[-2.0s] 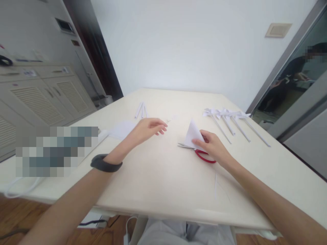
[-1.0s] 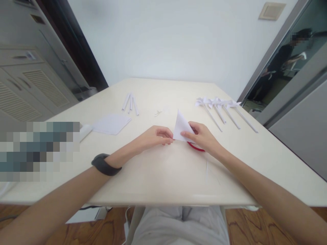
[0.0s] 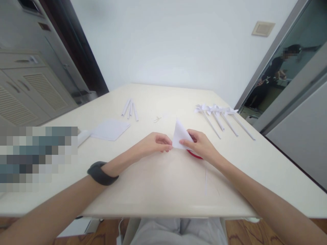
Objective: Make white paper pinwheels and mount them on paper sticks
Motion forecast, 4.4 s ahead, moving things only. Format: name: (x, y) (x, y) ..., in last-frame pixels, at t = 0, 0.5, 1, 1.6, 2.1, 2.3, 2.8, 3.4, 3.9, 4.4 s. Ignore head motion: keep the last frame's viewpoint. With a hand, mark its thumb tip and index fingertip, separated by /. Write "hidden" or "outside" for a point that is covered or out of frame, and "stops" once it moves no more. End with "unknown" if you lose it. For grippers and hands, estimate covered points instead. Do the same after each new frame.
right hand: (182, 141)/(185, 143) (182, 140)/(186, 143) (181, 141)/(185, 143) (180, 140)/(183, 143) (186, 134)/(187, 137) (187, 133)/(187, 137) (187, 133)/(188, 138) (187, 133)/(192, 139) (187, 133)/(191, 139) (187, 133)/(188, 139)

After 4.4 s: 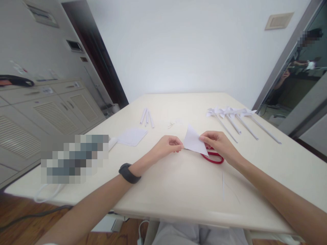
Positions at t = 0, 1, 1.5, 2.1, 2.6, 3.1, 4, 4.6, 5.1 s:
folded white paper triangle: (193, 142) (193, 139) (193, 140) (192, 138) (192, 137) (190, 136) (191, 136) (189, 134) (188, 134)
left hand: (185, 147)/(183, 149) (185, 146)/(183, 149) (185, 145)/(183, 148) (183, 144)/(181, 146) (183, 144)/(181, 146) (182, 142)/(181, 145) (183, 143)/(181, 145) (181, 141)/(179, 144) (180, 140)/(178, 143)

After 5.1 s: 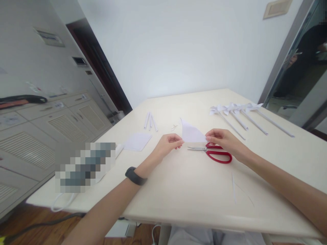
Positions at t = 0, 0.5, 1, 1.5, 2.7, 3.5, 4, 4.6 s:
folded white paper triangle: (192, 134) (191, 132) (195, 142) (199, 150) (199, 162) (199, 171) (200, 164) (196, 150)
left hand: (184, 142)/(182, 144) (183, 140)/(181, 143) (186, 149)/(184, 150) (188, 155)/(185, 156) (186, 167)/(184, 167) (182, 171)/(181, 171) (183, 165)/(181, 165) (179, 142)/(181, 144)
right hand: (207, 138)/(208, 140) (208, 138)/(209, 141) (204, 140)/(206, 142) (202, 147)/(207, 148) (201, 153)/(210, 157) (201, 149)/(208, 154) (205, 140)/(211, 149) (211, 128)/(202, 139)

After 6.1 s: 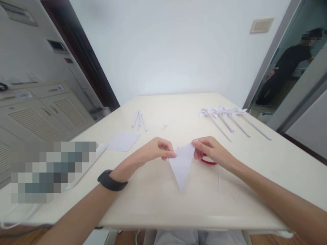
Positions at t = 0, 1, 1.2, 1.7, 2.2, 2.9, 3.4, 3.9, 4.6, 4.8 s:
folded white paper triangle: (182, 163) (185, 141) (186, 143) (179, 144) (179, 144) (188, 163) (183, 169) (183, 140) stops
left hand: (178, 152)/(172, 154) (177, 141)/(174, 144) (178, 145)/(174, 148) (174, 151)/(167, 155) (174, 152)/(161, 158) (180, 170)/(171, 175) (181, 168)/(177, 173) (184, 151)/(185, 150) (186, 153)/(182, 156) (185, 152)/(182, 154)
right hand: (193, 139)/(198, 155) (190, 146)/(199, 156) (192, 146)/(203, 155) (191, 149)/(205, 156) (194, 148)/(208, 154) (189, 158)/(195, 166) (187, 155)/(199, 164) (191, 148)/(199, 158) (186, 154)/(193, 162) (186, 151)/(191, 158)

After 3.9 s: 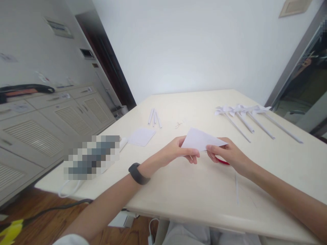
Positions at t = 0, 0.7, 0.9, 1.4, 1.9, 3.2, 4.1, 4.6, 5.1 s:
folded white paper triangle: (199, 140) (201, 142) (200, 141) (200, 139) (198, 138) (200, 138) (198, 135) (200, 136) (210, 125)
left hand: (200, 151)/(201, 150) (202, 154)/(198, 156) (202, 152)/(198, 154) (201, 151)/(196, 155) (200, 148)/(194, 152) (200, 150)/(198, 154) (198, 148)/(194, 151) (201, 149)/(200, 150) (191, 140)/(190, 142)
right hand: (208, 149)/(216, 159) (202, 154)/(209, 163) (202, 152)/(207, 159) (203, 151)/(209, 159) (208, 146)/(216, 153) (202, 150)/(205, 158) (210, 143)/(212, 149) (206, 145)/(211, 156) (217, 133)/(221, 145)

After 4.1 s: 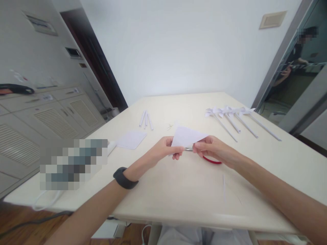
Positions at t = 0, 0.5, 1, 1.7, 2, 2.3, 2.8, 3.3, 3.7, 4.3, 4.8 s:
folded white paper triangle: (186, 137) (188, 138) (197, 127) (187, 140) (186, 140) (177, 135) (186, 152) (190, 159) (186, 161) (186, 176) (186, 172)
left hand: (186, 150)/(183, 153) (189, 151)/(189, 152) (180, 142)/(179, 145) (189, 147)/(191, 147) (190, 149)/(187, 149) (182, 145)/(178, 146) (187, 149)/(188, 151) (186, 152)/(184, 149) (187, 148)/(185, 146) (189, 150)/(188, 153) (189, 150)/(187, 156)
right hand: (198, 144)/(199, 151) (194, 146)/(198, 157) (204, 134)/(208, 146) (193, 146)/(194, 152) (194, 147)/(196, 155) (212, 126)/(212, 129) (195, 151)/(198, 151) (197, 155)/(201, 155) (195, 160)/(200, 159) (193, 163)/(202, 168) (194, 161)/(202, 167)

